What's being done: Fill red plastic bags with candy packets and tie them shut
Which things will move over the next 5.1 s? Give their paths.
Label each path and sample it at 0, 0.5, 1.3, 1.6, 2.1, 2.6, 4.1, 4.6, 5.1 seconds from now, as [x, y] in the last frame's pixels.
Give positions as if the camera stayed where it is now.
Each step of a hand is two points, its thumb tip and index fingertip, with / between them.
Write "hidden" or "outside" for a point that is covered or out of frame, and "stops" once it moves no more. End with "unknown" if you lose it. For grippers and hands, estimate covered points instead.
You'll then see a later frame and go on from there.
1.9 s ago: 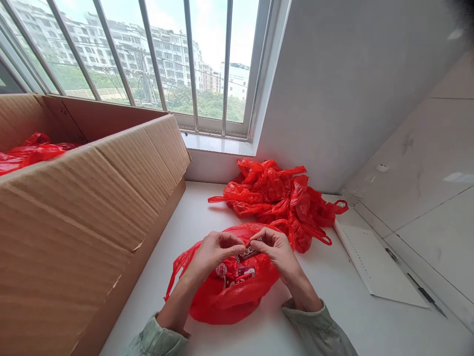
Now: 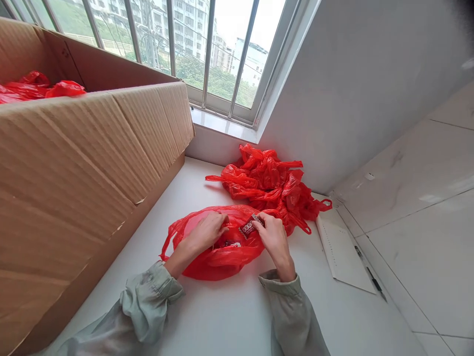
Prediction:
left hand: [230, 228]/[222, 232] [236, 222]/[223, 233] [240, 218]/[224, 227] [243, 224]/[229, 230] [241, 224]/[230, 230] [240, 229]/[231, 230] [239, 234]/[228, 237] [243, 232]/[239, 238] [243, 233]/[235, 242]
right hand: [254, 222]/[252, 225] [251, 219]/[243, 217] [245, 217]/[245, 226] [244, 217]/[244, 226] [244, 218]/[245, 228] [242, 222]/[245, 226] [240, 223]/[248, 236] [244, 218]/[250, 233] [245, 215]/[257, 229]

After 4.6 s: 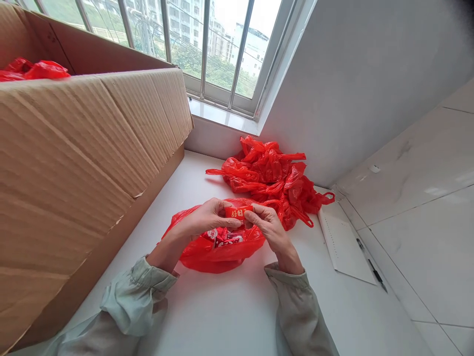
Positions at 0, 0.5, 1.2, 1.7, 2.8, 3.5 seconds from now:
red plastic bag of candy: [217, 244] [217, 244] [217, 244] [224, 241] [223, 234] [226, 232]
red candy packet with gold lettering: [238, 213] [239, 216] [227, 220] hidden hidden hidden
left hand: [244, 225]/[239, 231] [244, 226]/[236, 235] [229, 209]/[228, 215] [217, 247]/[221, 248] [221, 215]/[223, 223] [199, 213]/[191, 217]
right hand: [244, 211]/[251, 226] [246, 208]/[258, 223] [239, 219]/[237, 228] [241, 250]/[243, 241] [259, 218]/[255, 216] [275, 221]/[279, 220]

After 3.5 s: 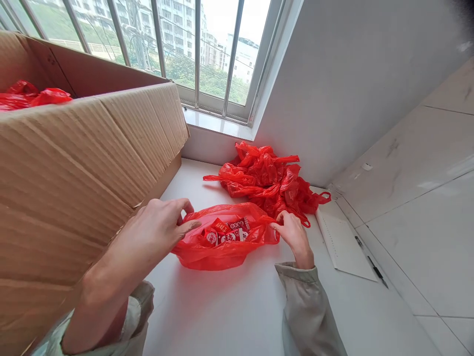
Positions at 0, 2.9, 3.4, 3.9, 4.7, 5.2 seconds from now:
red plastic bag of candy: [224, 237] [245, 283] [241, 275] [240, 265] [231, 255] [257, 274]
left hand: [197, 220]/[189, 224] [254, 260]/[245, 255] [259, 294]/[244, 272] [252, 221]/[230, 257] [252, 218]/[244, 226] [235, 262]/[251, 274]
right hand: [274, 224]/[277, 223] [254, 278]/[242, 296] [264, 239]/[251, 240] [271, 225]/[259, 219] [283, 242]/[282, 245] [267, 219]/[247, 213]

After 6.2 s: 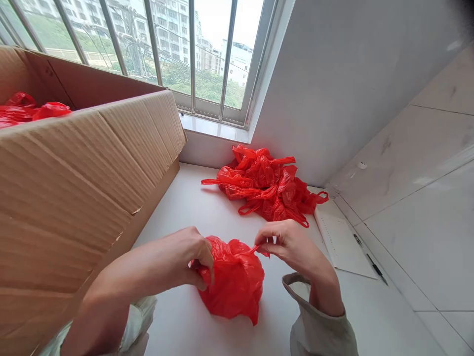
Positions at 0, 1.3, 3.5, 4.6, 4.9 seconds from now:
red plastic bag of candy: [235, 183] [235, 183] [225, 205] [228, 218] [226, 217]

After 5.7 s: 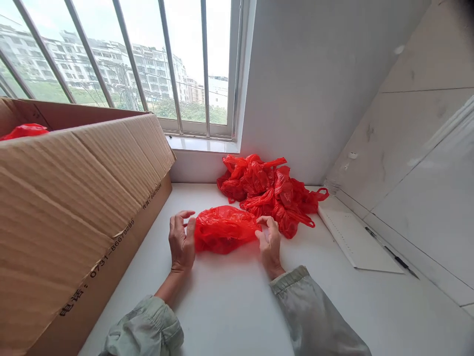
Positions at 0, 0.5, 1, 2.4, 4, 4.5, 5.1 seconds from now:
red plastic bag of candy: [224, 228] [228, 234] [225, 235] [229, 229] [219, 246] [225, 248] [216, 251]
left hand: [194, 221]/[197, 217] [212, 231]/[213, 232] [203, 228]/[203, 226] [196, 208]/[195, 211] [185, 269]/[201, 241] unknown

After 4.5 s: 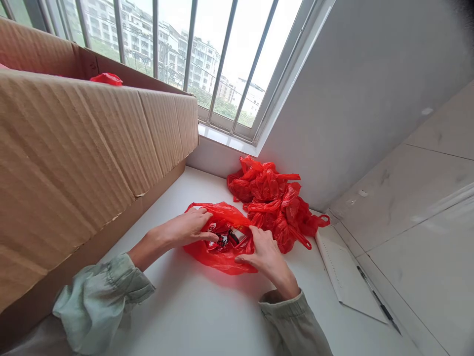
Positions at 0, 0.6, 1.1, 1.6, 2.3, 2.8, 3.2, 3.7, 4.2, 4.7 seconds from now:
dark red candy packet with white emblem: [213, 230] [205, 227] [220, 231] [220, 232] [215, 233] [218, 233] [218, 229] [220, 234] [223, 229] [220, 225]
right hand: [238, 256]/[245, 232] [211, 235]/[208, 229] [223, 235]/[220, 228] [217, 242]/[226, 223] [222, 237]/[228, 247] [233, 231]/[232, 242] [234, 228]/[231, 240] [237, 225]/[234, 238] [241, 225]/[237, 233] [232, 231]/[234, 225]

